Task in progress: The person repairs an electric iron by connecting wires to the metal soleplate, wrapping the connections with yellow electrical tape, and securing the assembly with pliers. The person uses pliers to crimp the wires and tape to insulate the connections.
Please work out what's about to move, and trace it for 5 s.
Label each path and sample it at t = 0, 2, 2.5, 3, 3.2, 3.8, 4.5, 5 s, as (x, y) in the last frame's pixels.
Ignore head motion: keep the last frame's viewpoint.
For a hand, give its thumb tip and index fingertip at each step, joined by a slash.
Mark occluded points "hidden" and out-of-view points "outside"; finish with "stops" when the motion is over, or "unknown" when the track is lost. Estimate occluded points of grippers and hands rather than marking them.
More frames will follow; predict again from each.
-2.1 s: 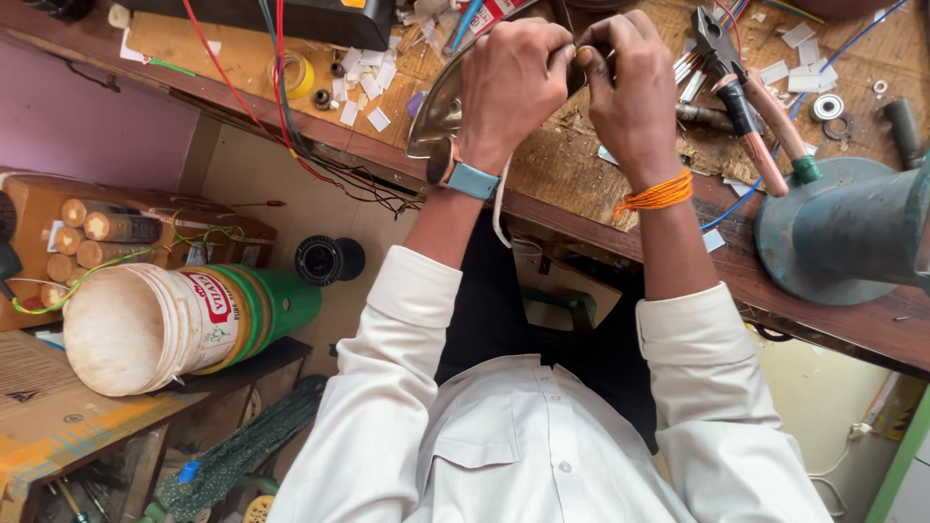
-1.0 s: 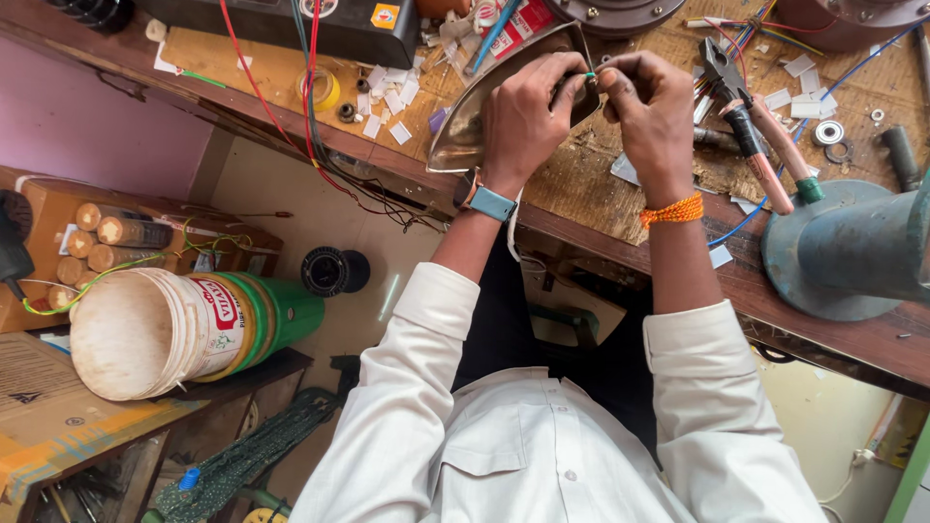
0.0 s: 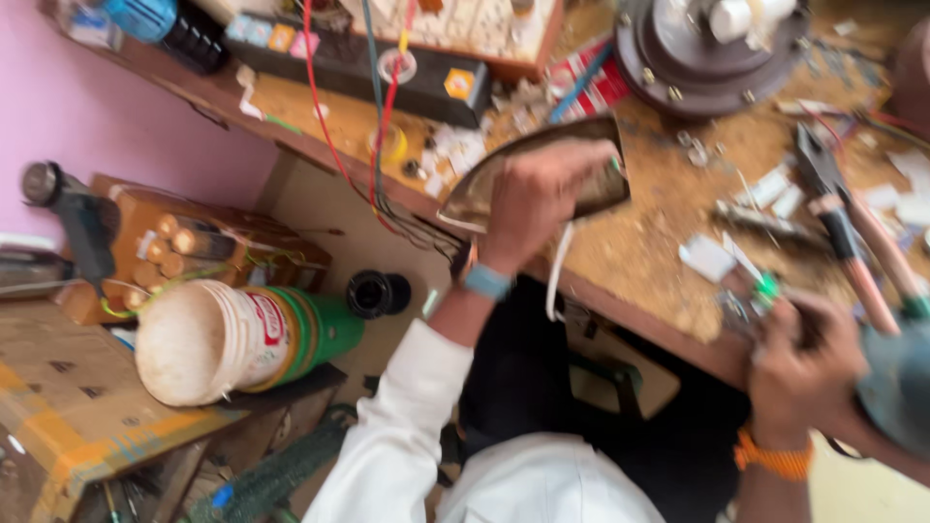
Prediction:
electric iron with metal base and purple handle: (538, 174) (610, 269) (614, 264) (640, 231) (679, 211) (697, 267) (689, 273) (653, 264)
green-handled screwdriver: (764, 288) hidden hidden (757, 304) (764, 300) (787, 312) (822, 332) (822, 332)
left hand: (588, 173)/(604, 152) (585, 265)/(599, 244) (597, 237)/(610, 216) (608, 214)/(625, 198) (668, 205)/(678, 189) (750, 264)/(759, 247) (747, 274)/(774, 259) (714, 259)/(712, 251)

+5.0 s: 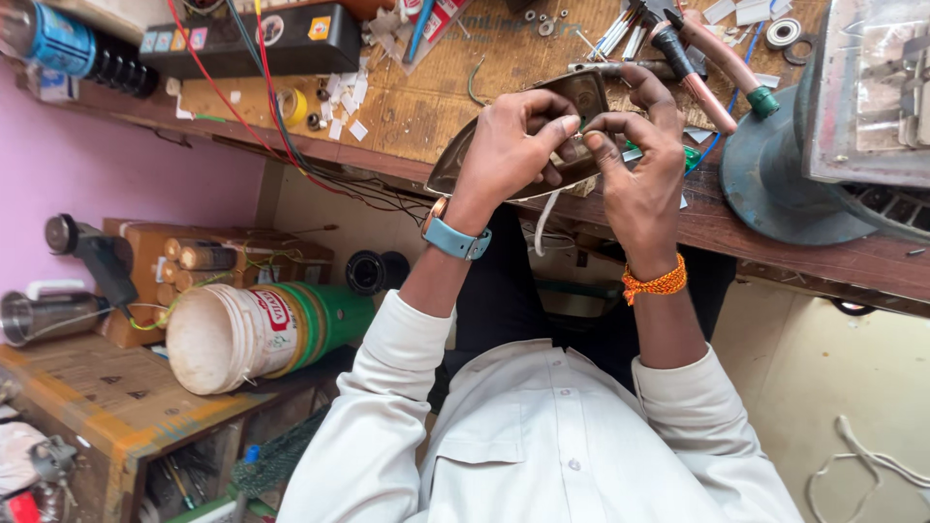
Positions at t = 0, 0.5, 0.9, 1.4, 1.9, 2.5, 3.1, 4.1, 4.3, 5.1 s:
electric iron with metal base and purple handle: (523, 141) (533, 144) (542, 134) (531, 127) (523, 132) (521, 139) (520, 151) (517, 150) (518, 152) (522, 156)
left hand: (573, 119)/(576, 114) (581, 125)/(574, 109) (568, 130)/(567, 108) (552, 127)/(569, 90) (561, 119)/(566, 97) (557, 112)/(559, 102) (590, 120)/(593, 104) (594, 137)/(595, 108) stops
right hand: (587, 137)/(591, 126) (603, 110)/(600, 101) (601, 102)/(597, 87) (585, 100)/(580, 94) (574, 117)/(580, 105) (563, 131)/(574, 103) (604, 125)/(609, 119) (612, 131)/(614, 120) (618, 129)/(615, 118) (616, 116)/(624, 114)

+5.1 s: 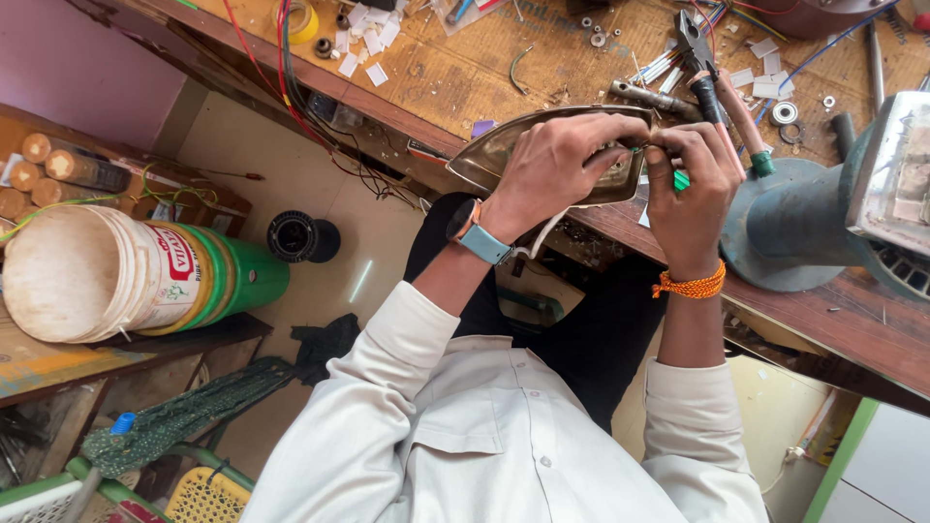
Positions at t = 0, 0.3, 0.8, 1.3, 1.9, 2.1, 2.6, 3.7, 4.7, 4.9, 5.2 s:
left hand: (626, 156)/(645, 126) (630, 156)/(634, 137) (624, 157)/(636, 143) (620, 146)/(638, 130) (620, 151)/(631, 137) (616, 171)/(625, 146) (634, 159)/(639, 136) (645, 157)/(646, 153) (648, 170)/(650, 147) stops
right hand: (649, 142)/(657, 142) (644, 148)/(654, 145) (646, 150)/(651, 153) (634, 159)/(654, 141) (628, 159)/(632, 151) (633, 166)/(639, 159) (657, 152)/(661, 155) (670, 158)/(670, 160) stops

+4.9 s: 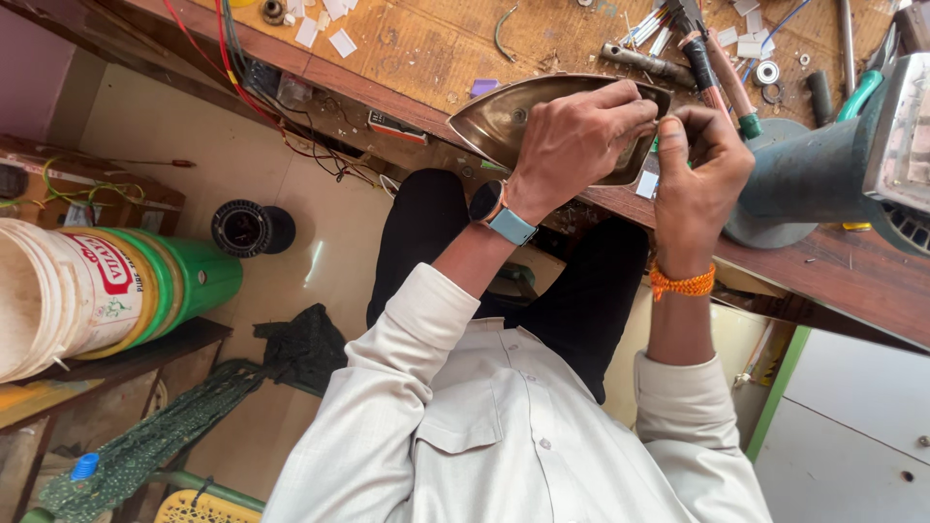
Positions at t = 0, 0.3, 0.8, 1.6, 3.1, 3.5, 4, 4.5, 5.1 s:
roll of yellow electrical tape: outside outside outside outside (448, 214) (510, 231) (521, 241) (519, 232) (538, 235)
left hand: (652, 127)/(656, 107) (650, 128)/(653, 109) (654, 117)/(658, 90) (636, 104)/(645, 82) (411, 243)/(426, 218) (491, 255)/(487, 233) (500, 247)/(499, 242) (498, 248)/(502, 238) (516, 226)/(514, 211)
right hand: (668, 118)/(669, 122) (671, 117)/(676, 119) (663, 103)/(672, 106) (667, 102)/(666, 103) (476, 234)/(463, 189) (502, 259)/(520, 222) (512, 270)/(531, 243) (510, 264)/(531, 234) (523, 263)/(549, 235)

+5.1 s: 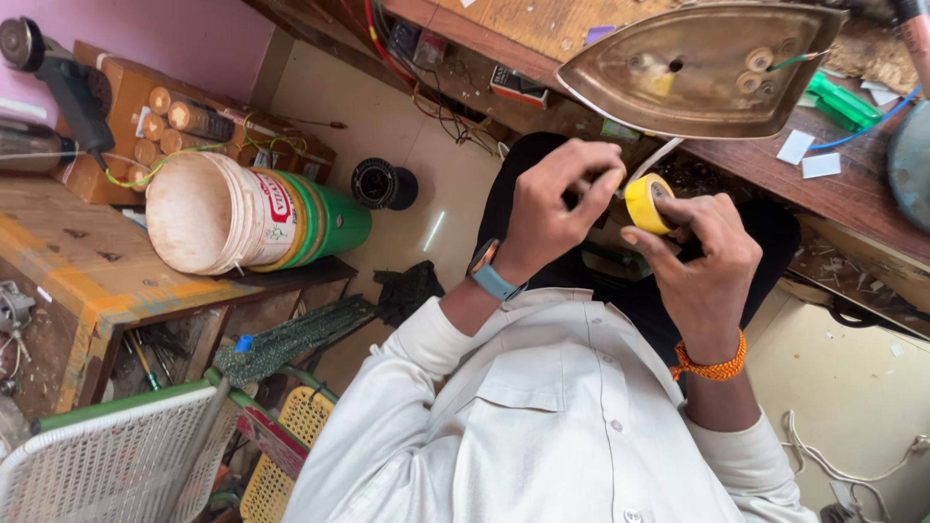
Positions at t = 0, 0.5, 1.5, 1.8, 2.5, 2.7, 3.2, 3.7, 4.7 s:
roll of yellow electrical tape: (650, 203) (635, 211) (648, 223) (646, 223) (813, 177) (710, 190) (629, 245) (622, 302) (630, 257)
left hand: (619, 185)/(619, 167) (606, 205)/(601, 193) (636, 183)/(634, 184) (629, 160)/(622, 159) (755, 152)/(773, 101) (698, 191)/(709, 156) (628, 169)/(629, 170) (595, 353)/(655, 243) (642, 294)/(622, 255)
right hand: (624, 229)/(659, 199) (606, 240)/(641, 215) (619, 246)/(656, 231) (624, 257)/(662, 242) (773, 195)/(809, 181) (678, 227)/(712, 203) (635, 292)/(643, 276) (644, 331)/(646, 320) (653, 249)/(662, 219)

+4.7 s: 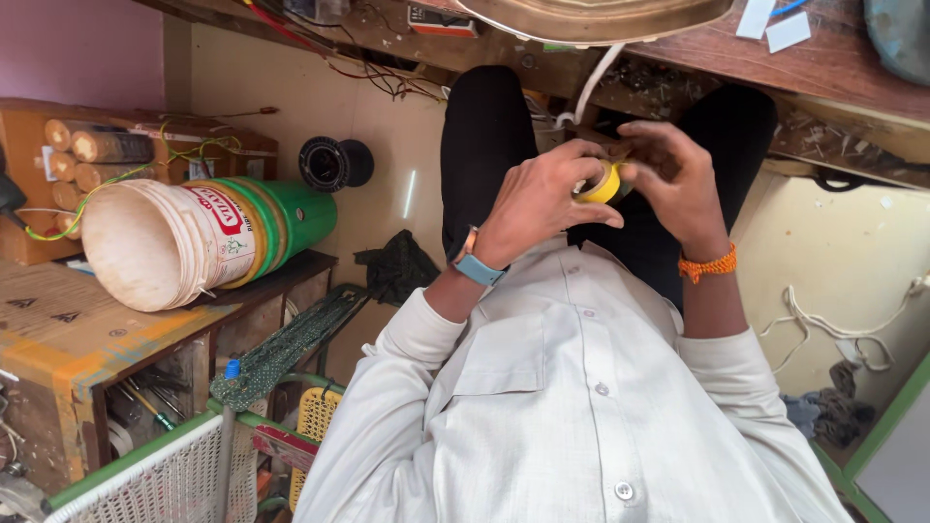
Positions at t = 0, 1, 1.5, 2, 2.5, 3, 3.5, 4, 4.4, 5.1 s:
electric iron with metal base and purple handle: (596, 15) (596, 15) (596, 15) (596, 15) (596, 15) (596, 15) (596, 15) outside stops
roll of yellow electrical tape: (599, 182) (612, 155) (623, 204) outside outside stops
short strip of yellow tape: hidden hidden hidden (843, 165) (690, 155) (687, 161) (723, 124) outside outside outside
left hand: (618, 219)/(589, 181) (630, 181)/(626, 132) (681, 265)/(655, 254) outside (577, 127)/(599, 60) (665, 155)/(677, 121) (706, 122)/(727, 68) outside outside outside
right hand: (622, 166)/(624, 130) (649, 160)/(641, 134) (716, 230)/(709, 220) (844, 151)/(843, 141) (702, 160)/(689, 39) (701, 167)/(712, 84) (727, 133)/(747, 97) outside outside outside

